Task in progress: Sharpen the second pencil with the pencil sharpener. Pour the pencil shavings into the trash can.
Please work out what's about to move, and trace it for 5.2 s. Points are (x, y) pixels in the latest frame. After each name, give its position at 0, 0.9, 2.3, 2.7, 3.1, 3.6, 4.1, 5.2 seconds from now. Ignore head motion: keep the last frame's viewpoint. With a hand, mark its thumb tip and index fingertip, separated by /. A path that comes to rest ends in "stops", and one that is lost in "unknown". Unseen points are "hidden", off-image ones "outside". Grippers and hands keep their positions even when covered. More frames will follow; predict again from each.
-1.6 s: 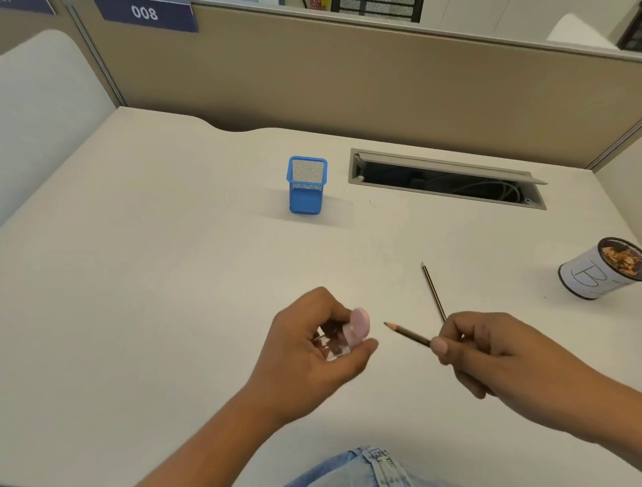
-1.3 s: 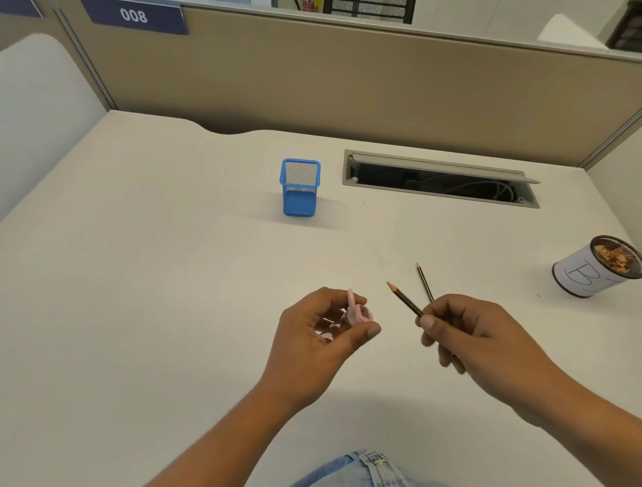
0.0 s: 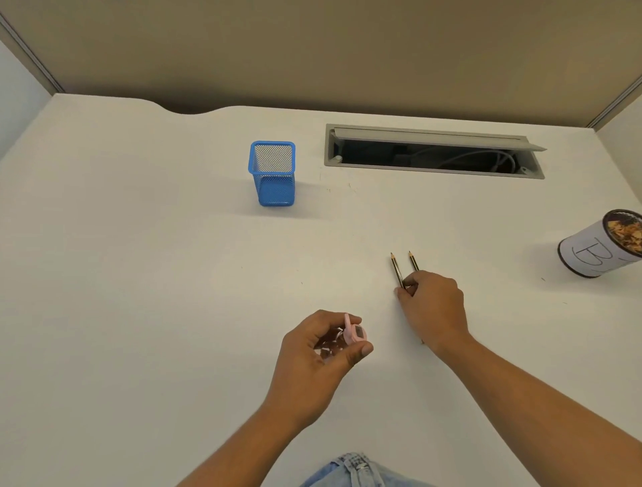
black and gold pencil: (402, 284) (406, 297) stops
clear pencil sharpener container: (332, 342) (334, 345) (299, 384) hidden hidden hidden hidden (581, 300)
pink pencil sharpener cap: (353, 331) (356, 332) (336, 364) (342, 409) hidden hidden hidden hidden
left hand: (369, 343)/(362, 324) (371, 347)/(364, 323) (328, 404)/(339, 368) (343, 417)/(325, 431) (413, 421)/(408, 467) (531, 402)/(541, 431) (594, 367)/(596, 378) (572, 301)/(576, 314)
right hand: (401, 286)/(404, 283) (393, 283)/(396, 286) (322, 379)/(332, 353) (312, 398)/(357, 427) (404, 391)/(442, 442) (551, 364)/(578, 400) (612, 319)/(628, 345) (607, 264)/(610, 305)

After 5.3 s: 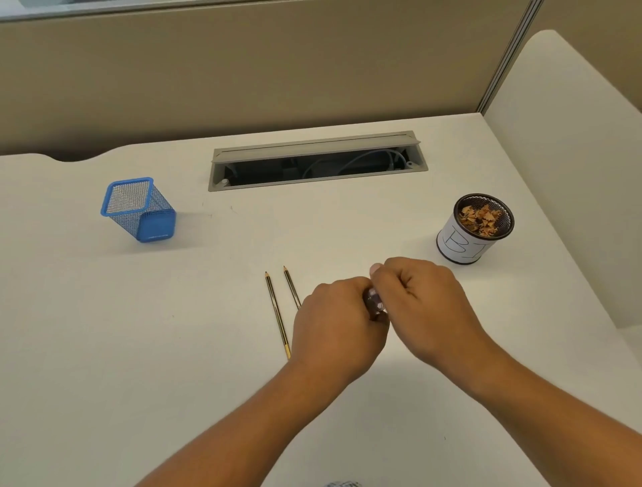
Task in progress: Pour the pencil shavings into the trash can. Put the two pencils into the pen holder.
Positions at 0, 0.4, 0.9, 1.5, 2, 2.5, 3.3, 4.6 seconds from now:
clear pencil sharpener container: (371, 301) (364, 286) (383, 260) (464, 208) (473, 198) (486, 191) (399, 234) (88, 429)
pink pencil sharpener cap: (382, 302) (394, 276) (412, 293) hidden hidden (400, 310) (427, 287) (142, 413)
left hand: (375, 303)/(377, 314) (376, 298)/(367, 289) (382, 272)/(384, 249) (463, 219)/(460, 198) (481, 207)/(488, 194) (494, 195)/(505, 184) (396, 245)/(396, 222) (75, 452)/(104, 410)
right hand: (375, 261)/(393, 304) (379, 255)/(383, 280) (413, 274)/(403, 296) (404, 292)/(412, 312) (408, 286)/(410, 308) (400, 292)/(408, 315) (418, 290)/(421, 276) (153, 432)/(120, 401)

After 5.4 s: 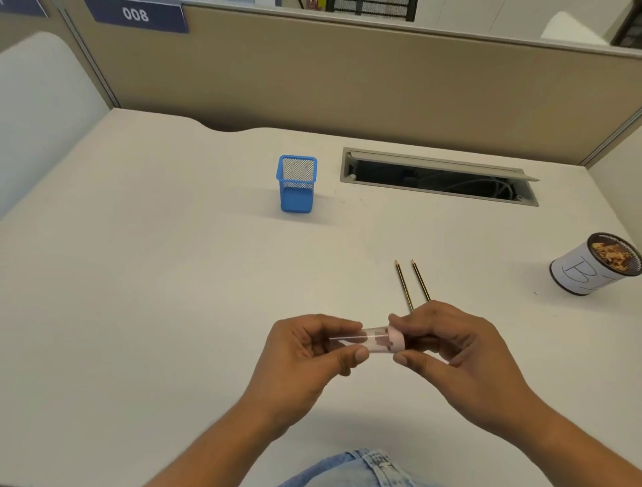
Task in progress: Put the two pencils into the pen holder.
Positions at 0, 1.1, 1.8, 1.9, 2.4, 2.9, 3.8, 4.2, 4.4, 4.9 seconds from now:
black and gold pencil: (408, 299) (408, 299) (408, 299) (408, 299) (408, 299) (408, 299) (408, 299) (395, 286) (398, 260) (369, 166)
black and gold pencil: (425, 293) (425, 293) (425, 293) (425, 293) (425, 293) (425, 293) (425, 293) (432, 288) (435, 275) (417, 226)
clear pencil sharpener container: (359, 340) (359, 310) (356, 294) (358, 292) (360, 295) (361, 298) stops
pink pencil sharpener cap: (395, 339) (376, 310) (376, 293) (376, 290) (378, 292) stops
left hand: (369, 355)/(364, 329) (358, 307)/(360, 294) (367, 289)/(353, 268) (372, 290)/(362, 268) (359, 299)/(363, 280) (362, 303)/(361, 283) (404, 266)/(388, 270) (409, 265)/(400, 258) (414, 240)/(403, 240) (372, 155)/(368, 151)
right hand: (396, 356)/(387, 326) (378, 315)/(374, 305) (413, 289)/(414, 277) (424, 287)/(425, 277) (427, 299)/(433, 288) (425, 300)/(432, 287) (417, 273)/(425, 263) (416, 269)/(416, 262) (423, 255)/(420, 251) (410, 206)/(412, 200)

